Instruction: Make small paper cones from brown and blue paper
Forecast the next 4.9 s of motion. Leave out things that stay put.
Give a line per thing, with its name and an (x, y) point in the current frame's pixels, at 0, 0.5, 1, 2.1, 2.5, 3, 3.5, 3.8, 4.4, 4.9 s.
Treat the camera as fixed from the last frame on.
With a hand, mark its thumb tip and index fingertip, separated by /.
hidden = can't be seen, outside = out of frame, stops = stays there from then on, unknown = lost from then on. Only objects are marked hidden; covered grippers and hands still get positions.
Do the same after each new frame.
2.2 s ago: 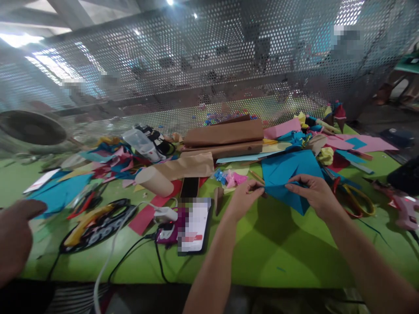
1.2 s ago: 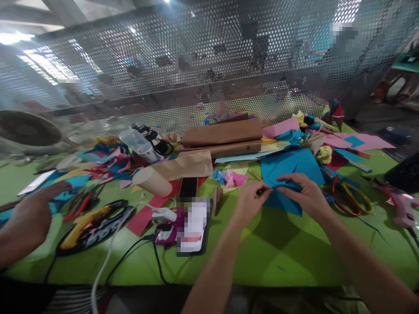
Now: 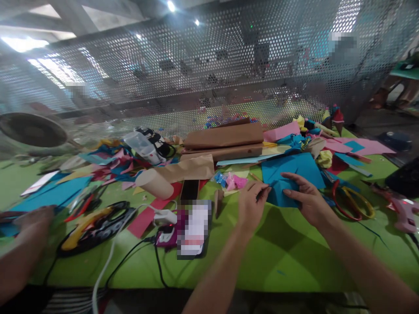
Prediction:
folded blue paper piece: (280, 194) (278, 187) (278, 186) (276, 190) (277, 192) (277, 195) (278, 200) (272, 196) (267, 191) (269, 193)
left hand: (270, 188)/(271, 189) (266, 187)/(269, 187) (266, 188)/(269, 185) (271, 193)/(278, 182) (272, 194)/(279, 185) (273, 193)/(279, 186) (273, 189)/(276, 187) (264, 184)/(265, 184) (259, 181)/(257, 185) (261, 183)/(259, 187)
right hand: (284, 190)/(283, 174) (281, 190)/(282, 177) (279, 190)/(277, 179) (282, 189)/(279, 188) (282, 189)/(280, 189) (281, 190)/(281, 191) (278, 192)/(276, 191) (291, 180)/(288, 174) (284, 186)/(280, 178) (286, 187)/(287, 186)

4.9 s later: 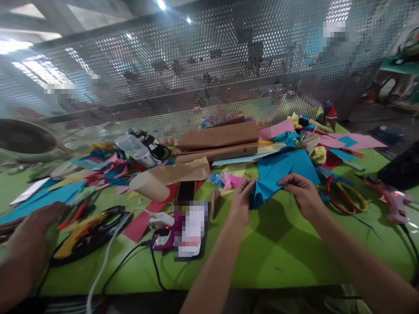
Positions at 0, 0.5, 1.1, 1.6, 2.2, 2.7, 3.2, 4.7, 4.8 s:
folded blue paper piece: (264, 191) (270, 202) (269, 203) (271, 204) (271, 203) (268, 197) (266, 197) (264, 201) (268, 206)
left hand: (257, 181)/(254, 185) (267, 187)/(268, 188) (270, 189)/(270, 190) (270, 188)/(268, 192) (268, 187)/(266, 192) (260, 184)/(260, 190) (260, 184)/(259, 190) (263, 185)/(262, 190) (267, 188)/(266, 193)
right hand: (281, 185)/(282, 183) (273, 191)/(274, 190) (271, 193)/(274, 196) (271, 193)/(275, 197) (269, 194)/(274, 197) (269, 195)/(276, 199) (270, 193)/(276, 198) (270, 201)/(274, 203) (270, 197)/(277, 204)

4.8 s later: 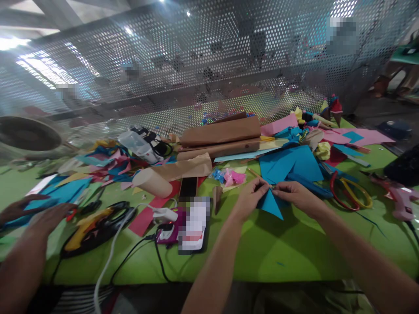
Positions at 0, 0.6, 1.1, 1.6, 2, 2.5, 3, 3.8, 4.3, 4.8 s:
folded blue paper piece: (270, 201) (271, 202) (269, 198) (252, 183) (266, 194) (273, 198) (267, 191) (262, 192) (264, 190) (267, 192)
right hand: (272, 193)/(279, 200) (271, 194)/(278, 197) (271, 193)/(284, 197) (278, 186)/(284, 192) (271, 190)/(271, 187) (273, 194)/(280, 197) (270, 189)/(273, 197) (272, 190)/(276, 194) (278, 182)/(279, 189) (273, 184)/(280, 191)

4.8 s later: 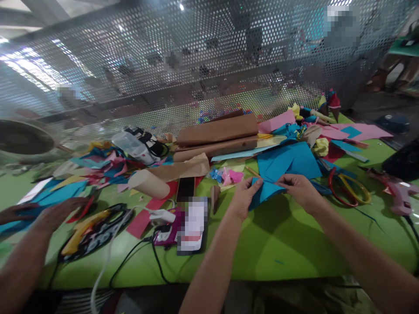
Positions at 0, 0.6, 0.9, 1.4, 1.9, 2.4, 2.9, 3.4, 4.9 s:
folded blue paper piece: (265, 191) (265, 191) (262, 188) (265, 195) (267, 198) (270, 201) stops
narrow rolled brown paper: (216, 149) (216, 149) (216, 149) (216, 149) (213, 150) (208, 138) (211, 136) (210, 136) (199, 136)
light blue paper sheet: (238, 154) (238, 154) (238, 154) (238, 154) (238, 154) (238, 154) (238, 154) (238, 154) (236, 132)
left hand: (264, 179)/(262, 185) (265, 179)/(261, 187) (261, 177)/(258, 186) (259, 181)/(261, 185) (262, 182)/(264, 189) (262, 184)/(265, 191) stops
right hand: (271, 182)/(278, 189) (271, 189)/(281, 192) (277, 175)/(273, 181) (242, 164)/(238, 161) (250, 145)/(242, 135) (243, 134)/(239, 127) (246, 136)/(248, 138) (246, 138)/(250, 136) (247, 126)/(248, 124)

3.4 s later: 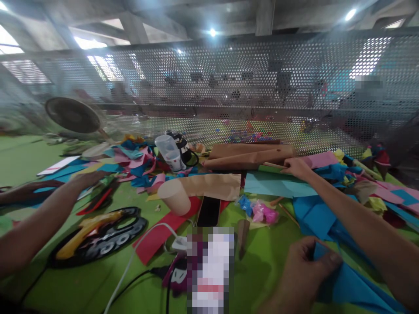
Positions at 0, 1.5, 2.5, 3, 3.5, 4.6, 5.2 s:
folded blue paper piece: (354, 284) (352, 284) (347, 281) (344, 277) stops
narrow rolled brown paper: (247, 160) (239, 159) (253, 174) (251, 168) (249, 170) (246, 174) (245, 173)
light blue paper sheet: (278, 185) (271, 161) (278, 189) stops
left hand: (348, 258)/(330, 261) (350, 259)/(332, 262) (340, 253)/(324, 256) (338, 250)/(321, 254) (338, 248)/(321, 255) (337, 250)/(322, 255) (335, 250)/(321, 255)
right hand: (281, 170)/(285, 169) (285, 159)/(286, 157) (302, 187)/(297, 178) (302, 172)/(302, 168) (301, 174)/(302, 172) (300, 180)/(301, 180) (300, 177)/(299, 175)

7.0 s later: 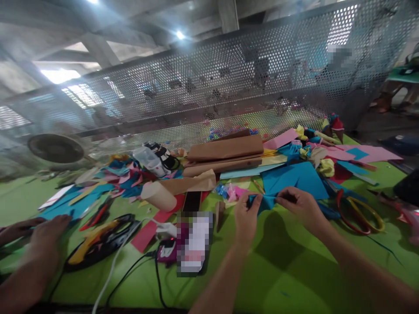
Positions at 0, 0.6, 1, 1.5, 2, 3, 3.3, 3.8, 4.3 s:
left hand: (260, 194)/(261, 199) (267, 198)/(267, 201) (263, 195)/(263, 198) (259, 193)/(259, 196) (258, 193)/(257, 195) (262, 195)/(262, 198) (264, 196)/(264, 199) (268, 199)/(267, 199) (271, 202)/(271, 205)
right hand: (275, 198)/(278, 201) (272, 202)/(275, 202) (276, 197)/(279, 199) (279, 194)/(282, 192) (279, 198)/(281, 196) (274, 202)/(274, 196) (274, 201)/(276, 200) stops

